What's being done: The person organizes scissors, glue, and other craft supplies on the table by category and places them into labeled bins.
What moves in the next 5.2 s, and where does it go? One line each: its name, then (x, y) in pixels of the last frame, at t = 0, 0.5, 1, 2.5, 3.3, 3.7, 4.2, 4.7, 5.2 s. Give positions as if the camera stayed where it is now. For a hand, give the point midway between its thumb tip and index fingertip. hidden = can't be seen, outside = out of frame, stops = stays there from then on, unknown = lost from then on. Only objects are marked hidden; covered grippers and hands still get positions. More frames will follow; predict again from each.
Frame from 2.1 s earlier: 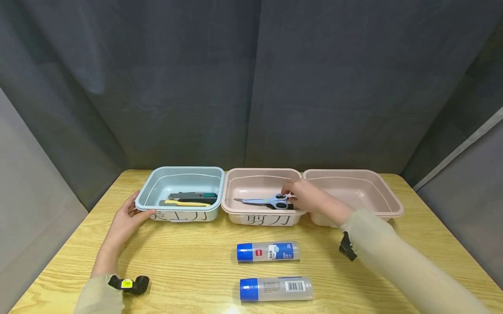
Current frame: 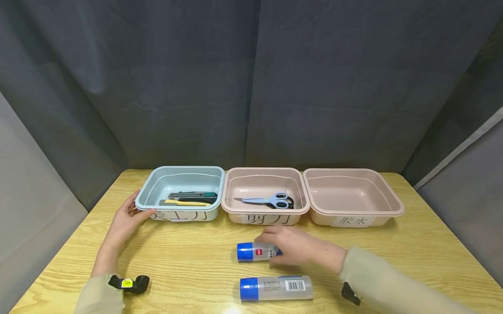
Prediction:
blue-capped glue bottle with red and blue label: (268, 251) (268, 251) (276, 245) (332, 202) (346, 193) (345, 192) (342, 193) (339, 196) (337, 196)
right hand: (268, 249) (266, 249) (274, 243) (331, 200) (344, 192) (344, 191) (339, 193) (338, 195) (336, 196)

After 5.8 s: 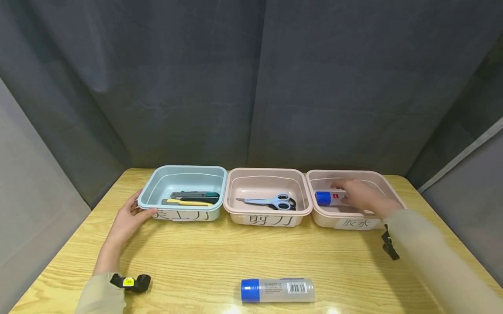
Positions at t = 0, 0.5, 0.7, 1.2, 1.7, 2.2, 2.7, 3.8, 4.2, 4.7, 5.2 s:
blue-capped clear glue bottle with barcode: (277, 290) (277, 290) (277, 290) (277, 290) (277, 290) (277, 290) (277, 290) (281, 283) (295, 264) (315, 238) (328, 216)
right hand: (339, 195) (338, 194) (336, 198) (322, 214) (305, 232) (291, 255) (278, 278) (280, 280) (295, 261) (316, 235) (329, 217)

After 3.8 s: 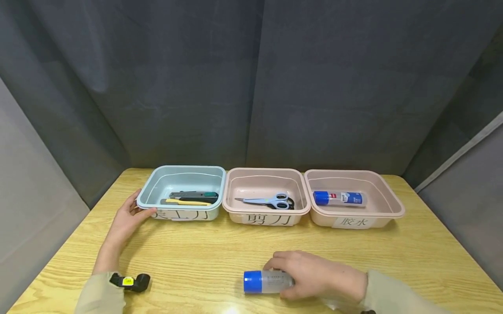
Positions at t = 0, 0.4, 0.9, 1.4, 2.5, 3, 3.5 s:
blue-capped clear glue bottle with barcode: (280, 282) (294, 263) (313, 236) (326, 215) (346, 197) (346, 201) (349, 204)
right hand: (278, 279) (293, 259) (314, 234) (327, 216) (346, 196) (347, 200) (351, 201)

